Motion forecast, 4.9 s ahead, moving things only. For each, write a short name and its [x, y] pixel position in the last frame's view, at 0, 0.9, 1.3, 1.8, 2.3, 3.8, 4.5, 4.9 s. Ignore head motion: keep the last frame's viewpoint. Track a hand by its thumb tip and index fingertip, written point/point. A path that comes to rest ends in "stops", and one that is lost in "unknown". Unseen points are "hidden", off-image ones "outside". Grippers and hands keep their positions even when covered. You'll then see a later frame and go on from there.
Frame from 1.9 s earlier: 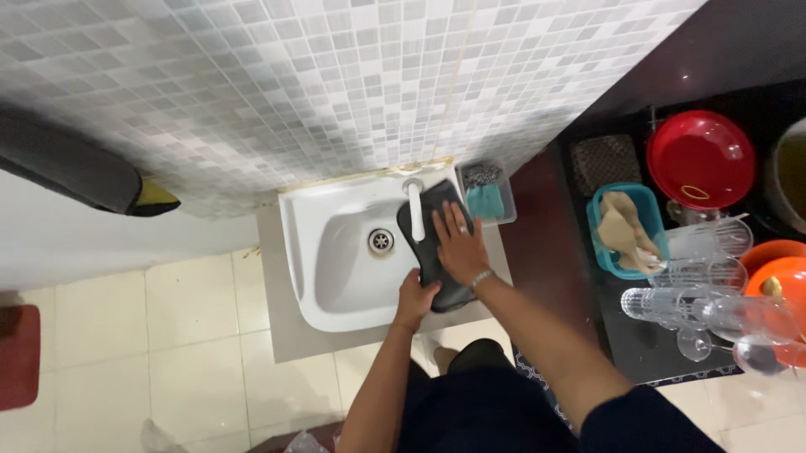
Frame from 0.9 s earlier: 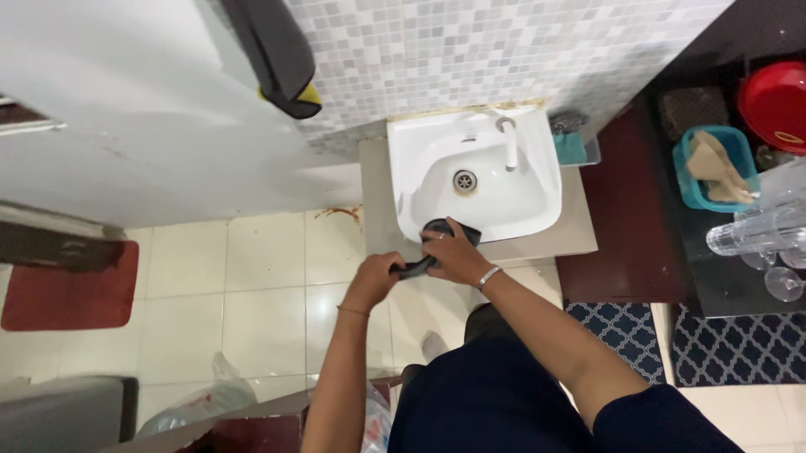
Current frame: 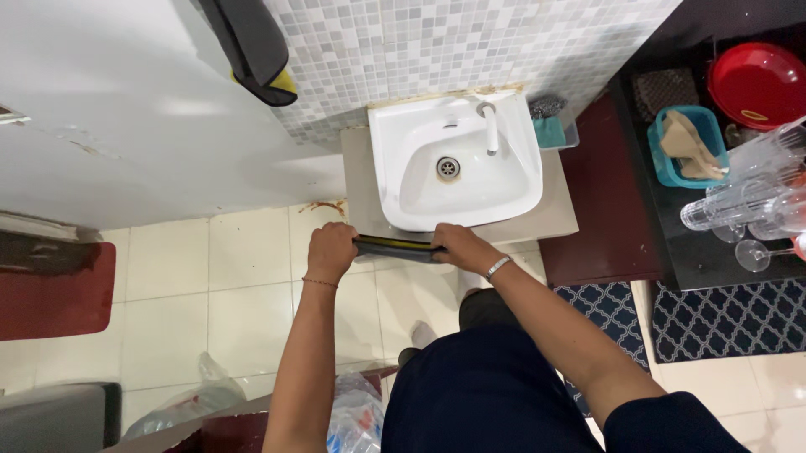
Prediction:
dark gray and yellow cloth: [397, 249] [399, 196] [392, 167] [387, 165] [373, 180] [374, 160] [435, 189] [492, 171]
left hand: [348, 242]/[355, 240] [381, 181]/[367, 172] [387, 150]/[370, 148] [383, 149]/[367, 149] [357, 174]/[357, 168] [340, 120]/[352, 124] [382, 135]/[392, 137] [389, 154]/[395, 156]
right hand: [436, 259]/[436, 251] [443, 180]/[448, 149] [453, 201]/[449, 179] [436, 199]/[438, 179] [367, 200]/[380, 169] [367, 175]/[383, 158] [432, 182]/[471, 189] [493, 167]/[532, 158]

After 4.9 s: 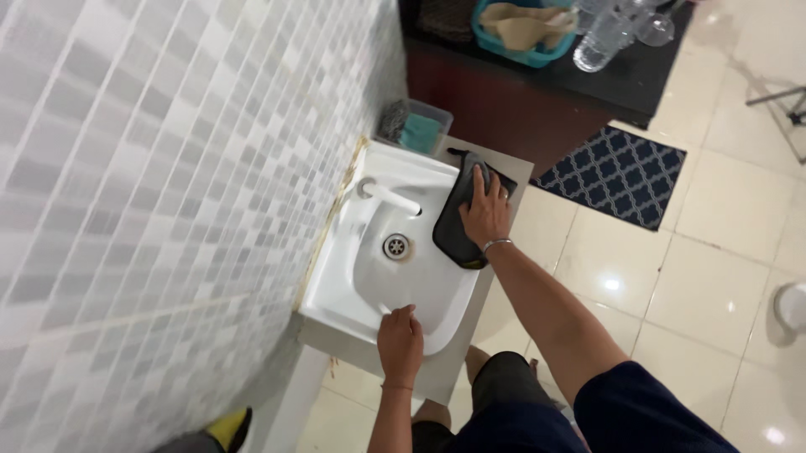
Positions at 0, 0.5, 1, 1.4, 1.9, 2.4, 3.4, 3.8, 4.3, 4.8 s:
dark gray and yellow cloth: [471, 211] [466, 265] [452, 313] [453, 250] [435, 265] [464, 307] [357, 311] [365, 320] [431, 344] [451, 314]
left hand: [410, 318]/[413, 309] [412, 330]/[412, 310] [413, 320]/[411, 303] [394, 301]/[403, 304] [400, 294]/[412, 299] [405, 313]/[408, 304] [349, 364]/[351, 352] [341, 342]/[347, 333] [363, 350]/[374, 348] [379, 309]/[386, 307]
right hand: [465, 207]/[479, 167] [452, 274]/[459, 245] [440, 322]/[444, 299] [439, 259]/[426, 231] [431, 284]/[402, 267] [463, 314]/[446, 310] [341, 327]/[326, 299] [356, 335]/[342, 313] [433, 356]/[440, 341] [446, 295]/[475, 272]

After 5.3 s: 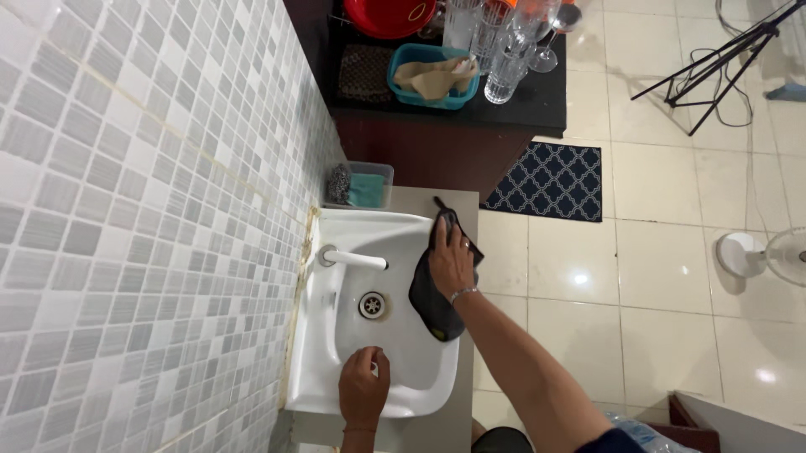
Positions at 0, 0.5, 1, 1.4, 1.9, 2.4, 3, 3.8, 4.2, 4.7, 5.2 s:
dark gray and yellow cloth: [442, 277] [444, 339] [436, 377] [436, 392] [447, 396] [457, 413] [469, 373] [454, 310] [453, 319] [465, 342] [452, 361]
left hand: [379, 351]/[379, 354] [390, 355]/[389, 352] [431, 347]/[439, 323] [434, 364]/[434, 351] [426, 372]/[417, 363] [429, 389]/[427, 373] [426, 357]/[421, 344] [440, 341]/[428, 335] [435, 363]/[424, 355] [426, 366]/[426, 358] [438, 356]/[435, 347]
right hand: [433, 254]/[444, 218] [433, 341]/[427, 317] [457, 369]/[455, 352] [463, 361]/[465, 350] [491, 371]/[497, 368] [511, 384]/[519, 381] [517, 352]/[516, 320] [474, 295]/[476, 295] [467, 271]/[468, 250] [499, 297]/[498, 281] [470, 351]/[467, 333]

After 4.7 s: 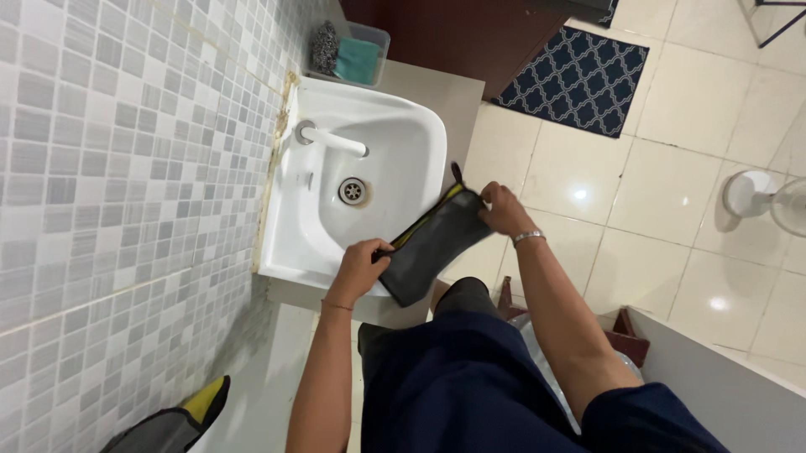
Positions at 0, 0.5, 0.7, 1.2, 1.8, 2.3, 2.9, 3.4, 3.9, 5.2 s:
dark gray and yellow cloth: [433, 244] [412, 260] [405, 254] [402, 250] [407, 261] [428, 262] [434, 219] [411, 282] [422, 219] [413, 224]
left hand: [388, 259]/[390, 252] [397, 253]/[397, 244] [394, 244]/[391, 236] [358, 238]/[369, 233] [335, 222]/[350, 224] [370, 275]/[368, 237] [370, 222]/[368, 210] [333, 262]/[346, 249] [396, 214]/[389, 185] [422, 223]/[407, 202]
right hand: [480, 207]/[483, 191] [434, 253]/[435, 236] [430, 253]/[440, 226] [441, 259]/[437, 248] [467, 287]/[472, 277] [470, 257]/[475, 258] [498, 236]/[502, 230] [478, 286]/[482, 276] [473, 241]/[491, 216] [464, 296]/[466, 268]

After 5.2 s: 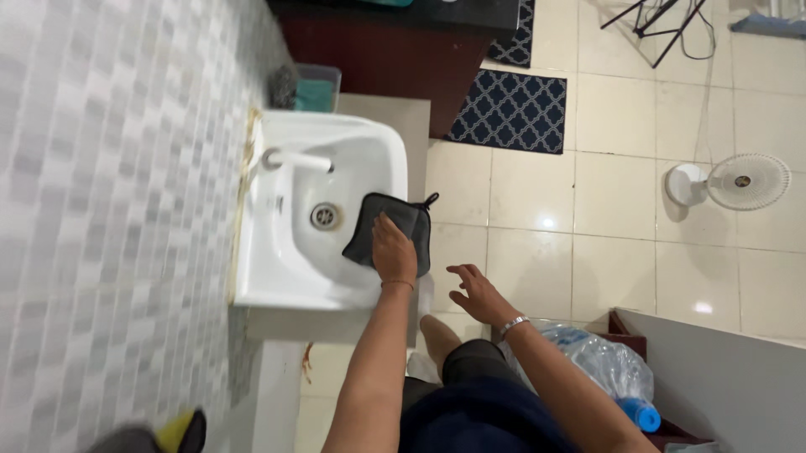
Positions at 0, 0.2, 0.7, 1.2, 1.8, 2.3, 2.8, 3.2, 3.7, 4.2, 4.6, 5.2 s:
dark gray and yellow cloth: [390, 234] [379, 287] [306, 295] [286, 226] [280, 236] [301, 279] [368, 290] [383, 270] [389, 177] [377, 184] [371, 256] [382, 164]
left hand: [399, 233]/[381, 213] [384, 282]/[374, 264] [327, 288]/[290, 264] [288, 225]/[277, 187] [292, 236]/[272, 200] [308, 280]/[273, 266] [376, 303]/[360, 280] [341, 276]/[335, 250] [284, 201]/[284, 177] [289, 199]/[282, 177] [293, 198]/[284, 176] [302, 194]/[289, 171]
right hand: [451, 295]/[448, 268] [438, 329]/[433, 300] [410, 325]/[403, 303] [369, 258]/[358, 245] [359, 270]/[351, 251] [364, 306]/[344, 297] [421, 303]/[421, 288] [373, 264]/[397, 260] [377, 167]/[398, 158] [376, 186]/[378, 151] [367, 258]/[396, 228] [377, 149]/[401, 140]

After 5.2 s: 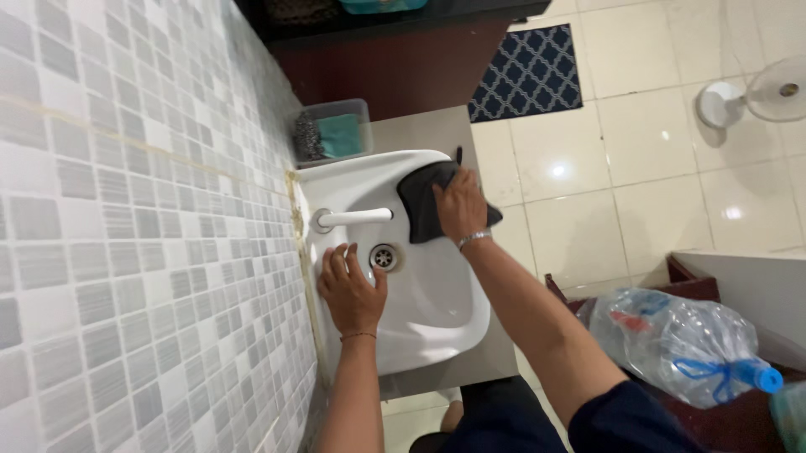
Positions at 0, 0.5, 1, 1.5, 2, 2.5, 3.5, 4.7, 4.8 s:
dark gray and yellow cloth: [443, 203] [441, 219] [458, 296] [435, 203] [425, 188] [459, 281] [434, 197] [440, 219] [433, 206]
left hand: [374, 268]/[352, 247] [371, 270]/[348, 250] [367, 273]/[346, 253] [373, 272]/[348, 253] [375, 269]/[350, 248] [369, 275]/[349, 258] [373, 270]/[349, 252] [370, 279]/[355, 279] [371, 277]/[355, 279]
right hand: [434, 188]/[458, 171] [441, 218]/[430, 186] [456, 299]/[464, 261] [427, 196]/[442, 156] [428, 185]/[404, 157] [453, 283]/[447, 264] [429, 192]/[428, 178] [432, 215]/[434, 196] [427, 201]/[428, 183]

